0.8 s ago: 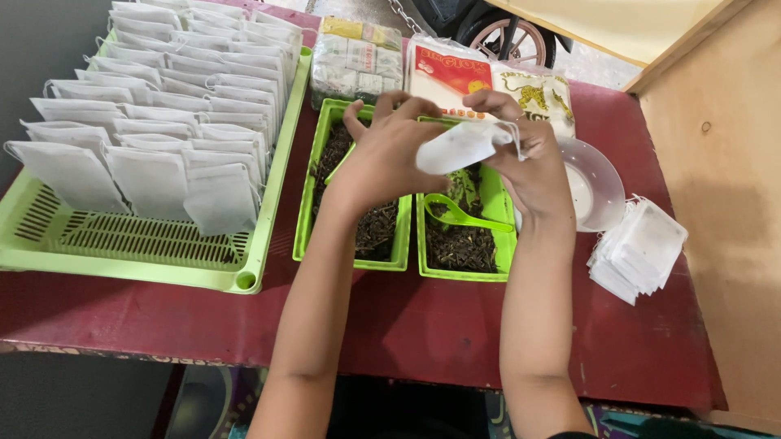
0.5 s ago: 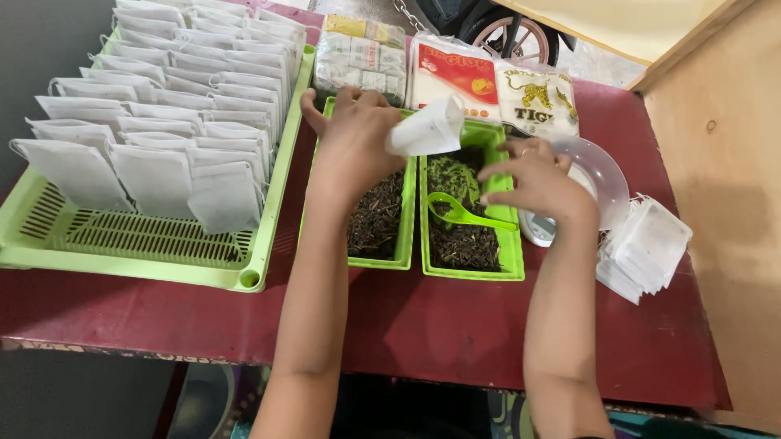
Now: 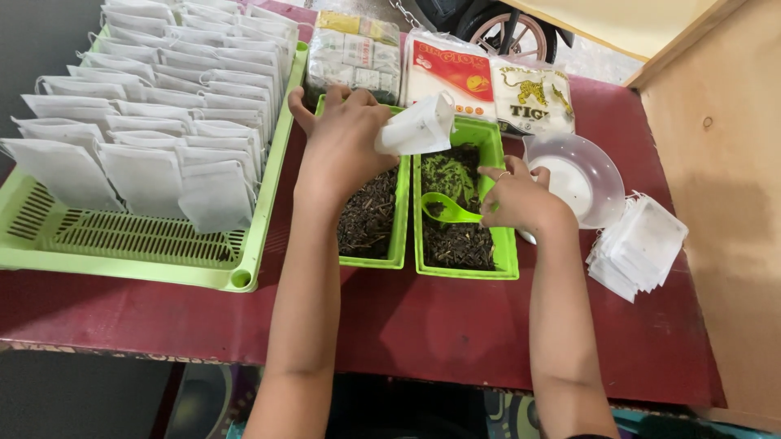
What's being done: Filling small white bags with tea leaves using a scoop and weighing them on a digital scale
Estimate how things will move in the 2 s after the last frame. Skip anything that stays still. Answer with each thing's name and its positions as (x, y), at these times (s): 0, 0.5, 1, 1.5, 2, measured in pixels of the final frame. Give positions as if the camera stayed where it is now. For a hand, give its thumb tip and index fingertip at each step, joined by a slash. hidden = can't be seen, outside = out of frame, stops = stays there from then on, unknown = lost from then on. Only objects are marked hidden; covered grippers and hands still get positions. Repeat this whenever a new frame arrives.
small white tea bag: (417, 128) (425, 134) (429, 139) stops
green plastic scoop: (456, 213) (452, 193) (485, 185) (486, 222) (476, 153)
left hand: (387, 159)/(387, 125) (393, 163)/(392, 132) (398, 162)/(395, 136) (399, 164)/(395, 139) (403, 163)/(394, 149)
right hand: (481, 224)/(487, 221) (461, 185)/(462, 179) (491, 170)/(495, 163) (483, 193)/(489, 196) (490, 144)/(488, 148)

